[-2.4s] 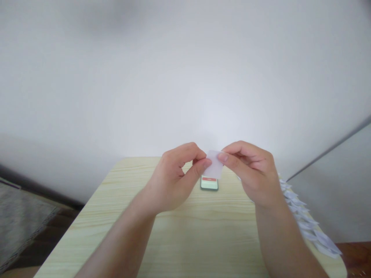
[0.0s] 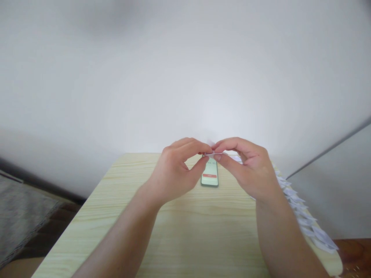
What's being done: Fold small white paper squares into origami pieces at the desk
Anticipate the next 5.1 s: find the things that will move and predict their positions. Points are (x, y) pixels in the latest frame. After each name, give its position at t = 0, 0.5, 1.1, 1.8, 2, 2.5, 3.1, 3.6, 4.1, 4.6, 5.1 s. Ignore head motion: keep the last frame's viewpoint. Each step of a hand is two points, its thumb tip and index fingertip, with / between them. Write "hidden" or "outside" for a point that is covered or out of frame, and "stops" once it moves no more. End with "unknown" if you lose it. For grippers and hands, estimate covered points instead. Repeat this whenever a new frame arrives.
small folded white paper: (212, 153) (214, 156) (206, 248) (204, 256) (202, 254) (202, 252) (203, 253) (202, 254) (204, 254) stops
left hand: (208, 159)/(215, 156) (207, 157)/(213, 156) (196, 260)/(205, 259) outside/(205, 273) outside/(204, 272) (194, 277)/(204, 274) (193, 277)/(205, 273) outside/(208, 273) outside/(208, 271) outside/(209, 275) outside/(206, 276)
right hand: (217, 154)/(216, 153) (221, 159)/(217, 158) (219, 265)/(212, 272) (216, 270)/(212, 270) (214, 262)/(212, 263) (212, 256)/(212, 260) (212, 256)/(213, 261) (213, 257)/(214, 264) (213, 259)/(213, 253) (214, 257)/(215, 257) (213, 265)/(214, 257)

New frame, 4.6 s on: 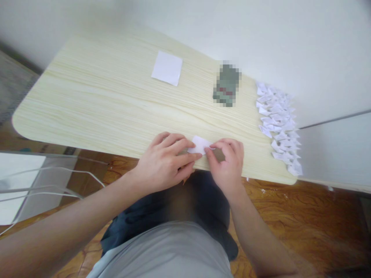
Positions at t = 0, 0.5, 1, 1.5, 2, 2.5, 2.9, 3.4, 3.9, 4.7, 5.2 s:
left hand: (192, 163)/(202, 158) (192, 162)/(199, 157) (191, 161)/(199, 157) (190, 163)/(199, 159) (186, 168)/(198, 162) (188, 162)/(194, 161) (193, 155)/(193, 155) (193, 153)/(192, 154) stops
right hand: (210, 149)/(211, 149) (207, 153)/(209, 149) (206, 154)/(209, 149) (217, 148)/(214, 146) (205, 157)/(202, 154) (204, 160)/(200, 157) (205, 161)/(200, 158) (203, 158)/(202, 159) (202, 158)/(202, 159) (202, 157)/(200, 152) (203, 158)/(200, 152)

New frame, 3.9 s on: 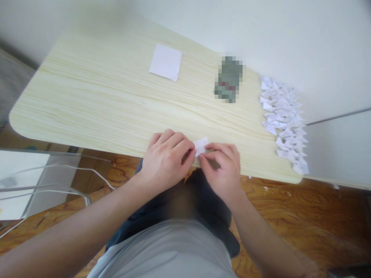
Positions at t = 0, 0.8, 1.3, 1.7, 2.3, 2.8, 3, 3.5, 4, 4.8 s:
small folded white paper: (201, 147) (199, 146) (199, 146) (199, 145) (199, 146) (198, 147) (199, 148) (193, 155) (198, 154) (199, 161)
left hand: (193, 151)/(191, 152) (193, 150)/(191, 150) (193, 150)/(194, 151) (192, 150)/(194, 151) (191, 151)/(194, 151) (185, 152)/(196, 151) (184, 153)/(196, 152) (188, 173)/(199, 166) (199, 179)/(207, 166) (193, 167)/(199, 159)
right hand: (203, 156)/(203, 158) (203, 156)/(201, 150) (204, 157)/(201, 150) (201, 155)/(200, 151) (201, 155)/(200, 150) (205, 157)/(201, 150) (205, 158)/(202, 150) (207, 151)/(203, 145) (208, 153)/(205, 150) (206, 167)/(201, 155)

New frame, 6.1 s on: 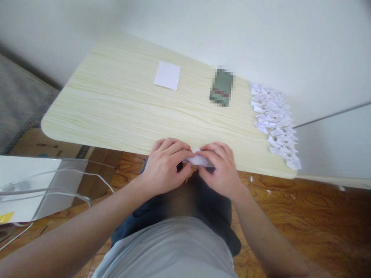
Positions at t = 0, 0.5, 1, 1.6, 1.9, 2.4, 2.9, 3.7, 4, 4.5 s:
small folded white paper: (197, 158) (197, 157) (196, 157) (195, 158) (195, 162) (250, 62) hidden hidden hidden hidden
left hand: (189, 162)/(195, 158) (191, 160)/(194, 158) (191, 156)/(193, 156) (189, 165)/(196, 158) (186, 164)/(195, 165) (250, 44)/(239, 63) unknown
right hand: (203, 166)/(196, 154) (202, 159)/(200, 159) (201, 157)/(201, 158) (199, 167)/(197, 157) (205, 166)/(199, 164) (264, 64)/(255, 65) unknown

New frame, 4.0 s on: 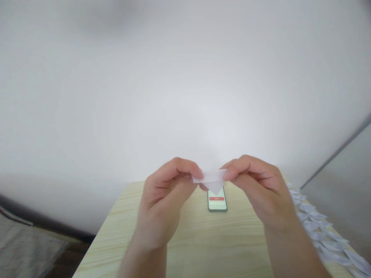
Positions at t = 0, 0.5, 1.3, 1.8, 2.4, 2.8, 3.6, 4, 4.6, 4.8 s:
small folded white paper: (212, 180) (211, 178) (213, 174) (211, 174) (212, 175) (210, 173) (211, 174) (211, 166) (211, 173) (211, 174)
left hand: (197, 179)/(201, 179) (205, 179)/(202, 172) (210, 176)/(211, 178) (206, 173)/(206, 176) (205, 173)/(204, 178) (202, 171)/(204, 170) (208, 171)/(207, 173) (212, 172)/(209, 172) (208, 169)/(210, 168) (208, 169)/(211, 167)
right hand: (230, 173)/(226, 179) (220, 181)/(222, 180) (219, 172)/(217, 174) (220, 173)/(217, 174) (221, 173)/(219, 174) (221, 172)/(216, 172) (217, 174)/(217, 176) (216, 170)/(217, 173) (217, 173)/(212, 173) (216, 174)/(212, 173)

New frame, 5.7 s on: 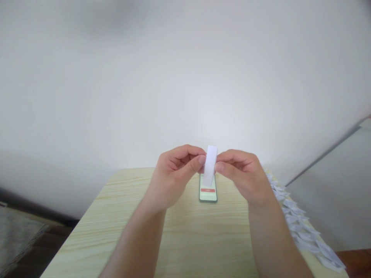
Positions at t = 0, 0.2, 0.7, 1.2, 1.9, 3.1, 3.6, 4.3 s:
small folded white paper: (210, 164) (210, 165) (211, 162) (212, 161) (216, 164) (225, 173) (219, 168) (211, 168)
left hand: (207, 159)/(209, 159) (208, 159)/(209, 159) (210, 162)/(210, 156) (210, 162)/(210, 156) (207, 159)/(212, 156) (218, 173)/(219, 162) (213, 164)/(215, 161) (210, 161)/(209, 166)
right hand: (215, 167)/(213, 164) (215, 168)/(214, 165) (217, 165)/(215, 162) (216, 162)/(214, 161) (211, 168)/(214, 167) (210, 172)/(216, 175) (220, 160)/(220, 151) (213, 163)/(216, 165)

